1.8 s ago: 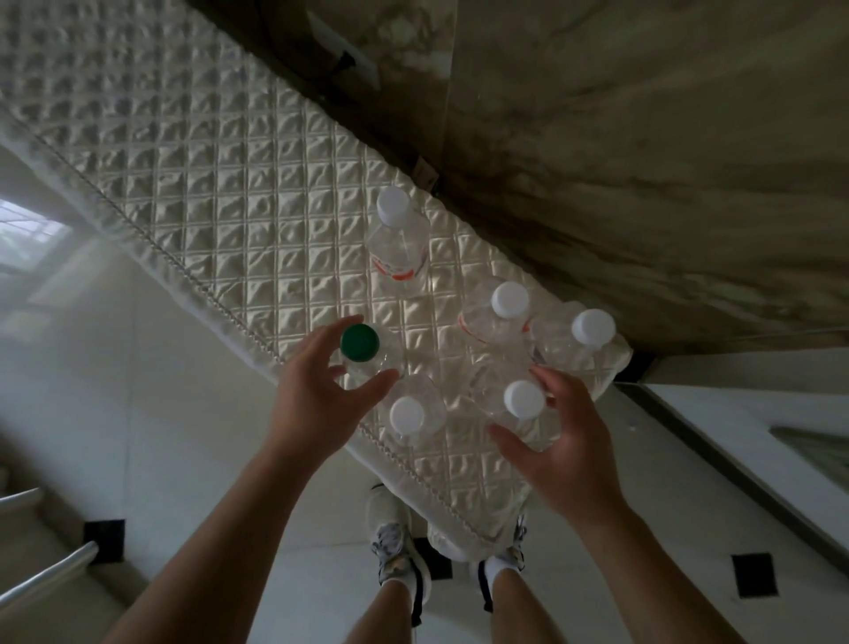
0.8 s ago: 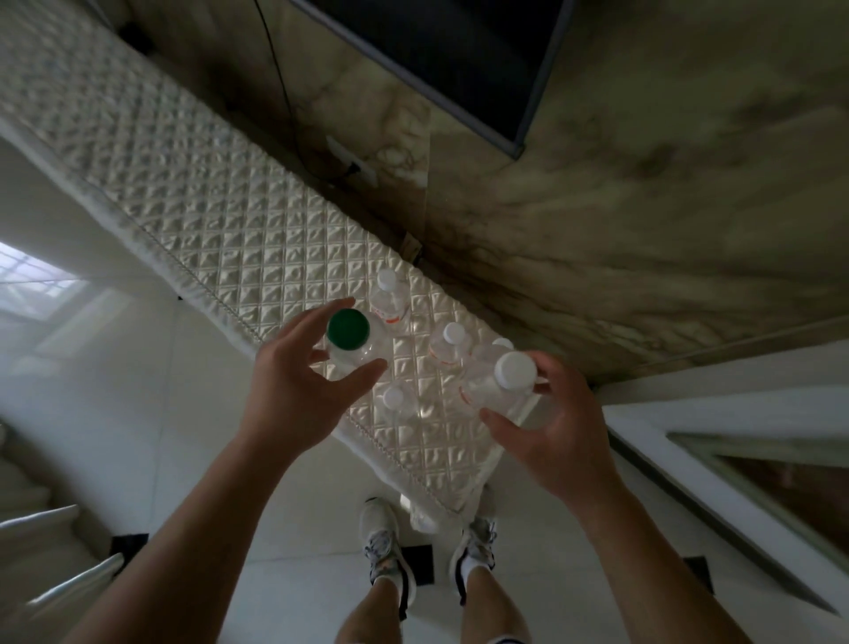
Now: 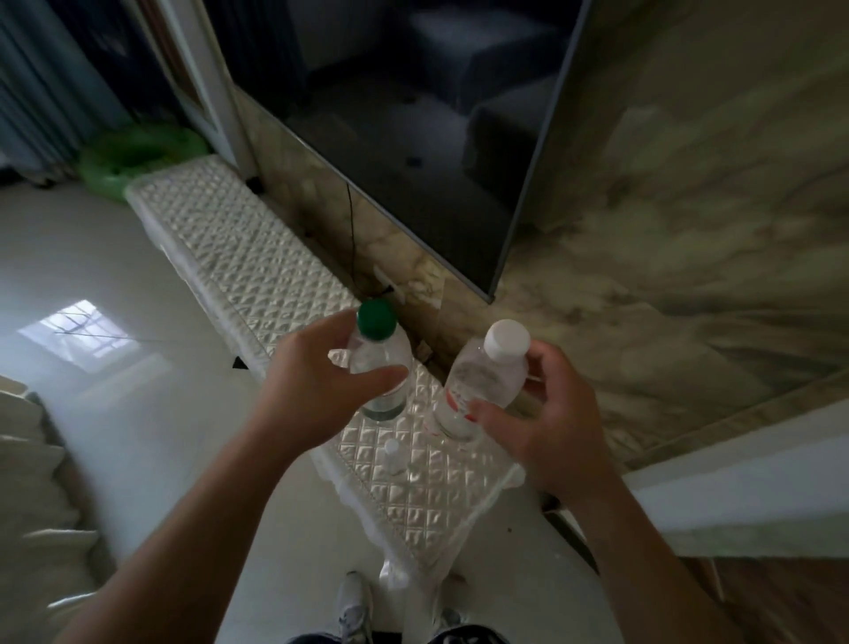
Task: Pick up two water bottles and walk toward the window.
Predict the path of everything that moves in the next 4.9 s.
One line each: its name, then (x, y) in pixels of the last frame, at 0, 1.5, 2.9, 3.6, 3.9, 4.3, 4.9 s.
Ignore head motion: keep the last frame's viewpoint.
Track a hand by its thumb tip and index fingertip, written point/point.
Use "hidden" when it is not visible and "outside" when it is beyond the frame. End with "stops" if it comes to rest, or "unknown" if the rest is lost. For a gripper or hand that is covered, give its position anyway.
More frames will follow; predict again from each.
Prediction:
clear water bottle with green cap: (381, 361) outside outside outside outside outside outside
clear water bottle with white cap and red label: (483, 380) (102, 411) outside outside outside outside outside
left hand: (405, 372)/(391, 325) outside outside outside outside outside outside
right hand: (467, 406)/(503, 346) (67, 443)/(123, 366) outside outside outside outside outside

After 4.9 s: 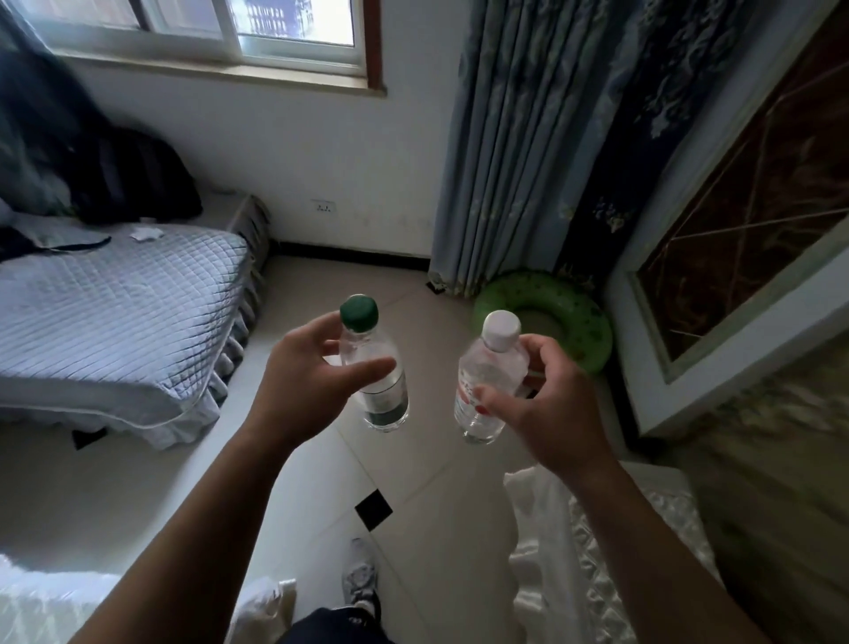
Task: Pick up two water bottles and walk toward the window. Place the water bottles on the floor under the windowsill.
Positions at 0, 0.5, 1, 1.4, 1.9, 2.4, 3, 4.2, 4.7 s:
clear water bottle with green cap: (374, 364) (324, 181) (362, 115) (341, 77) (272, 55) (250, 53) (259, 93) (297, 230) (296, 239)
clear water bottle with white cap and red label: (488, 376) (393, 180) (414, 108) (387, 65) (307, 43) (279, 38) (279, 81) (307, 223) (307, 236)
left hand: (392, 362)/(380, 326) (342, 195)/(335, 173) (374, 126)/(365, 116) (350, 88)/(341, 78) (283, 64)/(276, 58) (260, 63)/(255, 56) (268, 106)/(262, 90) (301, 235)/(299, 228) (301, 245)/(299, 236)
right hand: (471, 391)/(504, 345) (397, 217)/(423, 198) (412, 144)/(428, 130) (386, 99)/(399, 89) (314, 76)/(328, 67) (287, 72)/(298, 62) (287, 112)/(292, 101) (309, 236)/(315, 231) (307, 249)/(314, 243)

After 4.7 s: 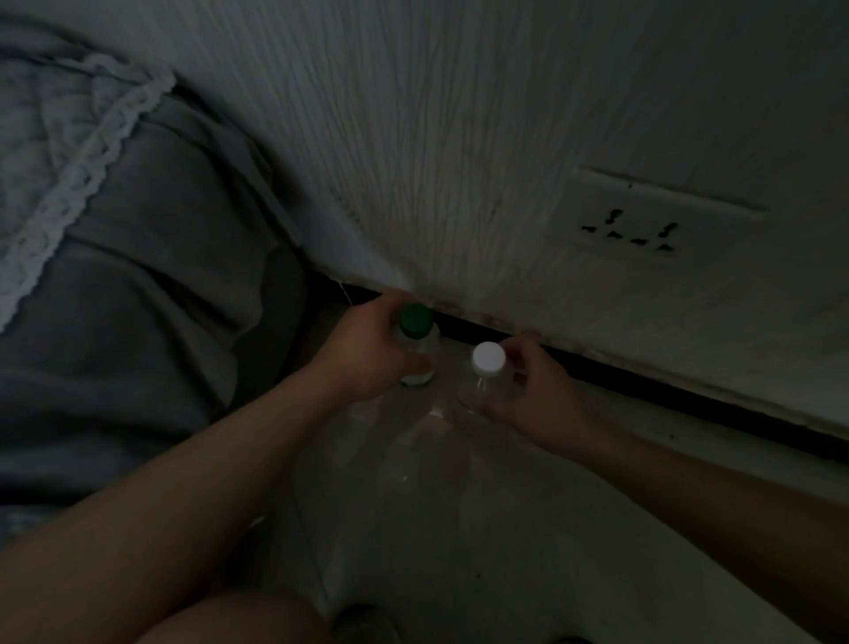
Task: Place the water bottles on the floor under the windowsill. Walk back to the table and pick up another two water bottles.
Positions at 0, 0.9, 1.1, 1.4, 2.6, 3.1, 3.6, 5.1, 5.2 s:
clear water bottle with white cap and red label: (487, 377) (495, 383) (497, 394) stops
left hand: (433, 366)/(426, 310) (434, 371)/(421, 319) (431, 369)/(416, 317) (439, 340)/(403, 275) unknown
right hand: (462, 401)/(489, 353) (462, 410)/(485, 351) (473, 419)/(487, 346) (470, 412)/(493, 320) unknown

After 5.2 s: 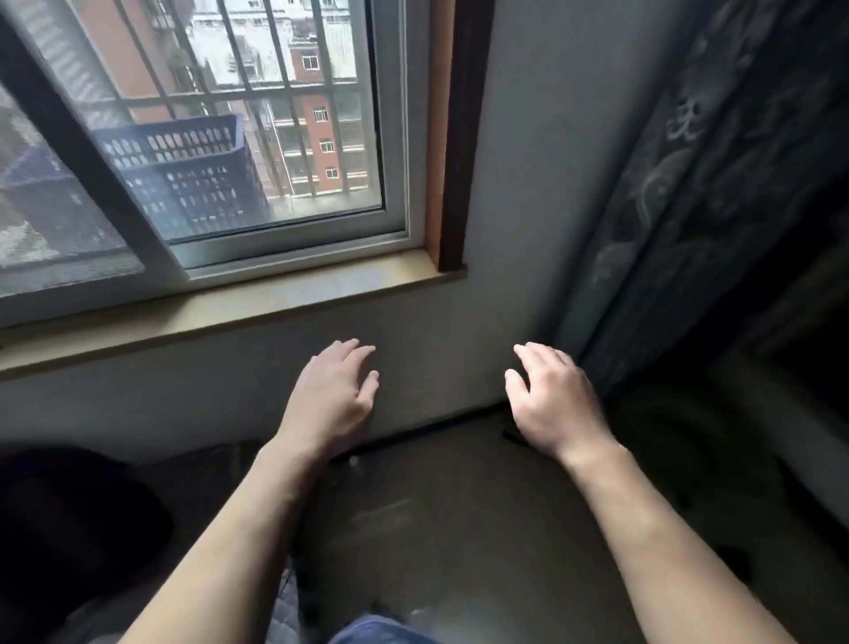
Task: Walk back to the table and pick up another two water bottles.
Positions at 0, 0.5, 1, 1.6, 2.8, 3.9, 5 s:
left hand: (373, 371)/(371, 345) (623, 451)/(607, 422) (816, 484)/(777, 474) outside outside unknown
right hand: (512, 373)/(519, 353) (785, 495)/(768, 464) outside outside unknown

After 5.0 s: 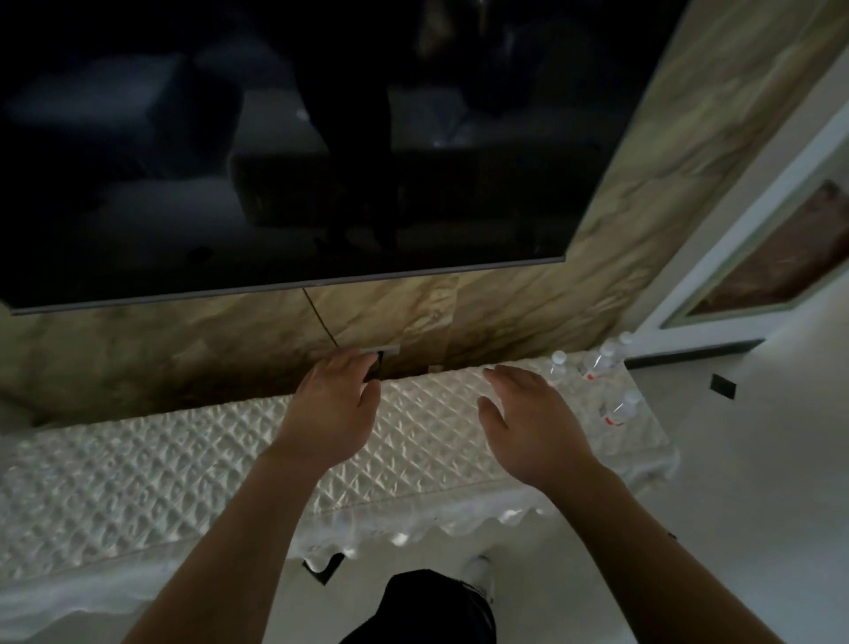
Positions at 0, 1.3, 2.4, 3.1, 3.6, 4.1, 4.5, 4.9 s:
clear water bottle with white cap: (620, 408) (620, 408) (620, 408) (620, 408) (620, 408) (620, 408) (615, 408) (634, 392)
clear water bottle with white cap and red label: (620, 348) (620, 348) (620, 348) (620, 348) (620, 348) (620, 348) (618, 349) (647, 339)
left hand: (376, 378)/(374, 351) (683, 287)/(653, 272) (703, 302)/(670, 291) (677, 379)/(636, 370) (643, 413)/(594, 404) (631, 414)/(596, 407) (629, 413)/(601, 407) (646, 399)/(620, 388)
right hand: (482, 397)/(486, 369) (746, 281)/(720, 270) (745, 264)/(719, 257) (690, 335)/(670, 326) (637, 360)/(625, 341) (612, 364)/(603, 346) (610, 362)/(604, 349) (640, 352)/(634, 339)

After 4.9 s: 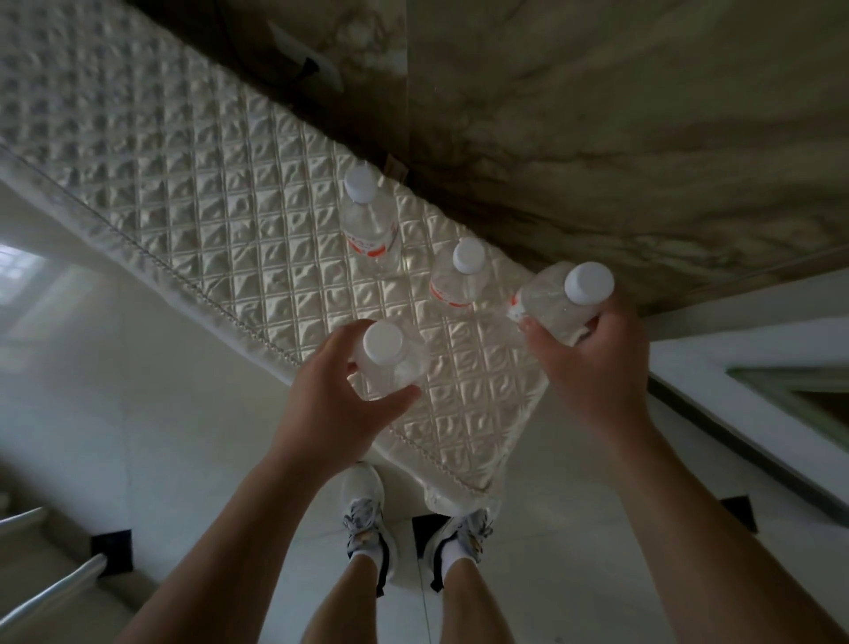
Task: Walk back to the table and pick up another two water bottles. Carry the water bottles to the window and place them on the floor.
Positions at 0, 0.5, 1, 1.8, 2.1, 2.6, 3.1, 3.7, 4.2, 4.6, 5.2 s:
clear water bottle with white cap: (391, 356) (369, 251) hidden hidden hidden hidden hidden hidden hidden hidden hidden
clear water bottle with white cap and red label: (557, 301) outside hidden hidden hidden hidden hidden hidden hidden hidden hidden
left hand: (417, 393)/(387, 330) (459, 382)/(363, 163) unknown
right hand: (522, 317)/(559, 293) (731, 299)/outside unknown

